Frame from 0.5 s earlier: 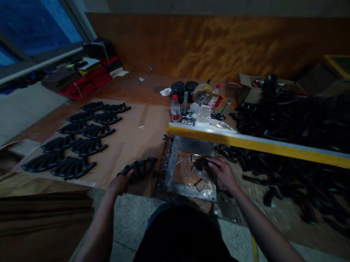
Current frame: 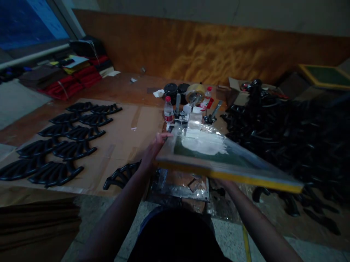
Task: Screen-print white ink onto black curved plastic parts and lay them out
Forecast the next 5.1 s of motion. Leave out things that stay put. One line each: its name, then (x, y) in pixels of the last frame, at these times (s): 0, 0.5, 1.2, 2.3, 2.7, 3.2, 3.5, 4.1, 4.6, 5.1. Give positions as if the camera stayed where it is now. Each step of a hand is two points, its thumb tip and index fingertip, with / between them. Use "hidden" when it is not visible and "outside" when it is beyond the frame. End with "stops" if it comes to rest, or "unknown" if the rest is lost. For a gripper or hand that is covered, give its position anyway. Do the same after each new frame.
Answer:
aluminium screen-printing frame with yellow edge: (211, 151) (193, 168) (194, 169) (219, 128) stops
small ink squeegee: hidden (187, 152) (190, 161) hidden hidden hidden hidden hidden hidden hidden
black curved plastic part: (138, 167) (138, 167) (138, 167) (138, 167) (140, 163) (136, 163) (148, 147) stops
black curved plastic part: (132, 170) (132, 170) (132, 170) (132, 170) (132, 168) (127, 163) (124, 162) (141, 163) stops
black curved plastic part: (126, 173) (126, 173) (126, 173) (126, 173) (126, 173) (121, 167) (119, 167) (134, 166) stops
black curved plastic part: (119, 177) (119, 177) (119, 177) (119, 177) (119, 177) (114, 170) (113, 171) (120, 167) stops
black curved plastic part: (110, 182) (110, 182) (110, 182) (110, 182) (111, 184) (110, 174) (109, 175) (114, 171) stops
black curved plastic part: hidden hidden hidden (143, 173) (95, 195) (96, 179) (95, 179) (98, 176) stops
left hand: (163, 135)/(172, 138) (171, 167)/(167, 160) (172, 167)/(168, 161) (156, 171)/(161, 177) (110, 189)/(117, 192) (113, 175)/(115, 182) (114, 173)/(114, 184) (115, 174)/(114, 182) (116, 174)/(114, 183) (135, 176)/(129, 168)
right hand: (203, 164)/(199, 160) (191, 155)/(189, 152) (191, 164)/(185, 159) (162, 177)/(162, 177) (134, 175)/(134, 173) (129, 171)/(129, 167) (123, 168)/(128, 170) (141, 165)/(142, 165) (135, 170)/(136, 168) (137, 173)/(138, 170)

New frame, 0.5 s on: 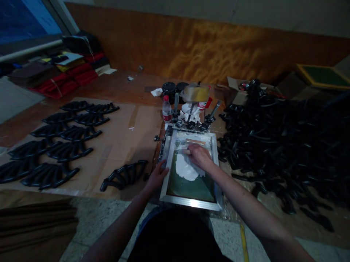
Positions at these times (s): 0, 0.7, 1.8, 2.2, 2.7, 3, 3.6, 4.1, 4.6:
aluminium screen-printing frame with yellow edge: (192, 168) (193, 169) (218, 128) stops
small ink squeegee: (185, 152) (189, 162) hidden hidden hidden hidden hidden hidden hidden
black curved plastic part: (142, 167) (142, 167) (142, 167) (138, 164) (134, 163) (146, 148) stops
black curved plastic part: (133, 171) (133, 171) (133, 171) (130, 169) (125, 164) (122, 163) (140, 164) stops
black curved plastic part: (126, 174) (126, 174) (126, 174) (126, 174) (119, 168) (117, 168) (133, 167) stops
black curved plastic part: (118, 178) (118, 178) (118, 178) (118, 178) (112, 171) (111, 172) (119, 168) stops
black curved plastic part: (108, 183) (108, 183) (108, 183) (108, 185) (107, 175) (106, 176) (112, 172) stops
black curved plastic part: hidden hidden (144, 174) (97, 197) (97, 181) (97, 181) (99, 178) stops
left hand: (170, 168)/(165, 161) (170, 168)/(166, 161) (154, 173)/(159, 178) (107, 191)/(114, 194) (110, 176)/(112, 183) (112, 175)/(111, 185) (113, 175)/(111, 183) (113, 175)/(111, 184) (133, 177)/(127, 169)
right hand: (190, 155)/(188, 152) (189, 165)/(184, 159) (160, 178)/(161, 178) (132, 177)/(132, 174) (127, 172)/(127, 168) (121, 169)/(126, 171) (139, 165)/(140, 166) (133, 171)/(134, 169) (135, 174)/(136, 170)

